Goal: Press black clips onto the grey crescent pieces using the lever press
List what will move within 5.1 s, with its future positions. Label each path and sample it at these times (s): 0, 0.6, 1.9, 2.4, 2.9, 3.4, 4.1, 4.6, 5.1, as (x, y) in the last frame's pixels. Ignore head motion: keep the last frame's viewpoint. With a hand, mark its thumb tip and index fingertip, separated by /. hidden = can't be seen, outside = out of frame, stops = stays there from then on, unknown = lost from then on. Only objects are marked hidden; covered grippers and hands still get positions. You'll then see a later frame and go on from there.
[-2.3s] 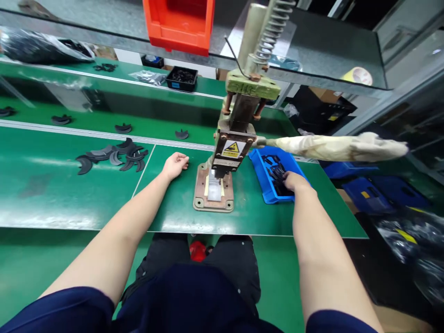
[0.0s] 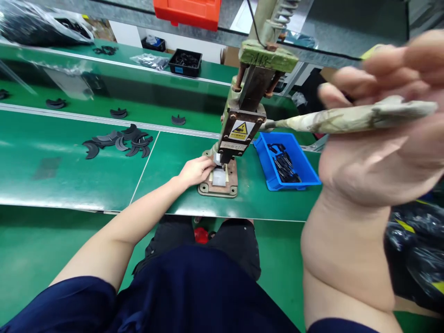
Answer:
cloth-wrapped press lever: (350, 118) (275, 162) (271, 164) stops
grey crescent piece: hidden hidden (154, 168) (199, 168) (214, 163) (215, 162) (218, 165) stops
left hand: (212, 167)/(216, 167) (215, 168)/(219, 169) (154, 171)/(151, 166) (200, 173)/(195, 174) (218, 163)/(209, 166) (224, 167)/(216, 165) (186, 160)/(185, 161) (138, 147)/(143, 140) (143, 150)/(142, 145)

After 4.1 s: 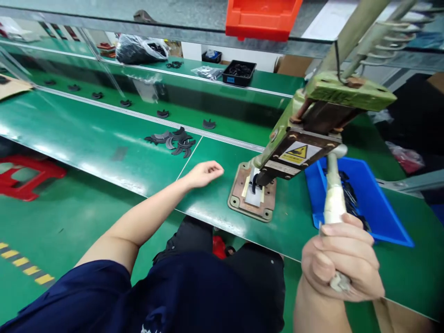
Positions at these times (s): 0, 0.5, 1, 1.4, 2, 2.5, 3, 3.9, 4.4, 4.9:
cloth-wrapped press lever: (334, 203) (335, 203) (337, 205) (338, 206) (335, 207) (335, 206) (335, 205) (423, 194) outside outside
black clip: hidden hidden hidden hidden hidden hidden hidden (255, 186) (256, 216) (258, 219)
grey crescent piece: (255, 183) (255, 183) (255, 183) (255, 183) (255, 183) (255, 183) (255, 183) (254, 185) (253, 217) (251, 218)
grey crescent piece: hidden hidden hidden (182, 136) (250, 181) (249, 179) (250, 179) (247, 182) (240, 207) (242, 215)
left hand: (222, 171)/(220, 172) (182, 150)/(187, 144) (185, 153)/(185, 148) (186, 144)/(184, 146) (254, 180)/(247, 181) (251, 180)/(245, 181) (253, 183)/(245, 181) (254, 184)/(247, 184) (253, 211)/(242, 209) (256, 213)/(241, 210)

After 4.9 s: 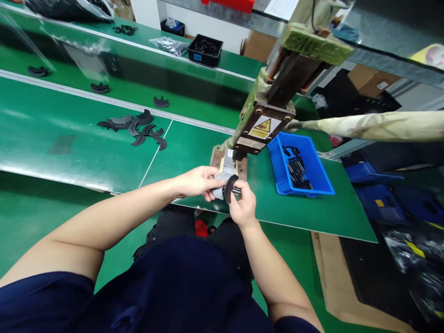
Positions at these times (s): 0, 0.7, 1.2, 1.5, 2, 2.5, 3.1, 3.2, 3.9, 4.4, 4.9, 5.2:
cloth-wrapped press lever: (378, 127) (378, 127) (378, 127) (378, 127) (378, 127) (378, 127) (378, 127) (378, 127) (378, 127) (378, 127) (437, 130) (347, 152)
grey crescent piece: (230, 188) (235, 199) (208, 107) stops
grey crescent piece: (221, 184) (233, 191) (207, 105) stops
black clip: hidden hidden hidden hidden hidden hidden (304, 178) (278, 189) (236, 200) (241, 192) (233, 164) (235, 163)
left hand: (233, 185)/(219, 185) (227, 186)/(219, 187) (207, 115)/(204, 120) (207, 131)/(203, 133) (206, 151)/(201, 149) (206, 152)/(201, 151) (200, 147)/(195, 147) (206, 160)/(204, 157) (230, 207)/(235, 201) (233, 197)/(231, 190) (228, 164)/(228, 166) (229, 165)/(229, 167)
right hand: (228, 193)/(229, 188) (228, 199)/(227, 193) (249, 200)/(248, 194) (295, 174)/(295, 171) (283, 175)/(287, 171) (292, 173)/(297, 171) (302, 172)/(296, 173) (280, 184)/(272, 184) (240, 195)/(238, 201) (248, 196)/(245, 193) unknown

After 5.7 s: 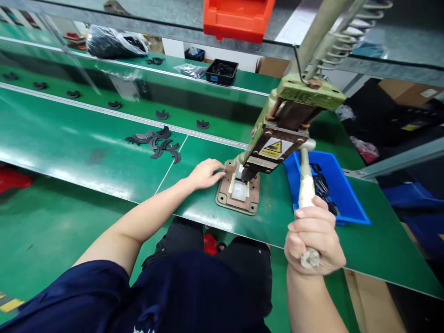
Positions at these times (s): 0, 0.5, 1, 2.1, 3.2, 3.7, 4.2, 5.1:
cloth-wrapped press lever: (307, 191) (306, 190) (310, 193) (315, 195) (304, 190) (306, 192) stops
grey crescent piece: (176, 156) (181, 156) (206, 165) (238, 175) (240, 179) stops
grey crescent piece: hidden hidden hidden hidden (177, 147) (205, 164) (231, 173) (232, 176)
left hand: (222, 172)/(224, 170) (186, 161)/(180, 156) (211, 171)/(200, 171) (243, 182)/(233, 180) (178, 152)/(174, 148) (210, 170)/(200, 166) (235, 177)/(228, 176) (237, 177)/(230, 177)

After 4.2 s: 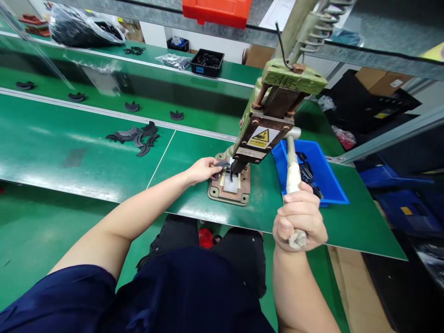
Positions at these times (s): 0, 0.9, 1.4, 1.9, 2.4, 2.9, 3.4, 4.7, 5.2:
cloth-wrapped press lever: (293, 178) (294, 177) (294, 177) (332, 163) (397, 139) stops
black clip: hidden hidden hidden (232, 172) (233, 201) (232, 204) (227, 203) hidden hidden
grey crescent piece: (231, 171) (231, 171) (231, 171) (231, 171) (230, 200) (226, 201) (227, 199) (202, 121) (202, 121)
grey crescent piece: (222, 166) (225, 168) (225, 168) (223, 169) (217, 197) (214, 198) (222, 199) (202, 120) (202, 120)
left hand: (226, 169)/(219, 169) (228, 170)/(221, 170) (231, 171)/(222, 170) (230, 169)/(224, 170) (231, 193)/(219, 195) (228, 193)/(214, 194) (227, 202)/(214, 205) (208, 129)/(207, 128) (204, 153)/(201, 150)

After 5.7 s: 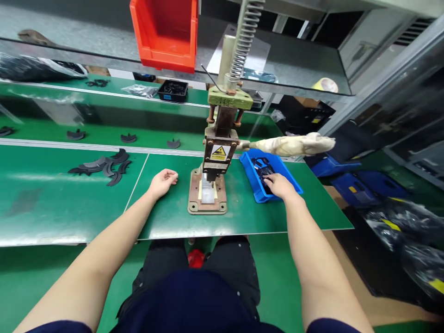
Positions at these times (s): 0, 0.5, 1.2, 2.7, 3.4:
cloth-wrapped press lever: (290, 145) (290, 145) (290, 145) (288, 146) (245, 179)
black clip: hidden hidden (258, 184) (206, 184) (206, 185)
left hand: (179, 174)/(175, 175) (180, 175)/(175, 175) (176, 175)/(173, 174) (203, 184)/(202, 185) (205, 186)/(206, 186)
right hand: (262, 182)/(265, 178) (261, 185)/(264, 181) (262, 185)/(260, 181) (327, 165)/(306, 127) (245, 214)/(243, 218)

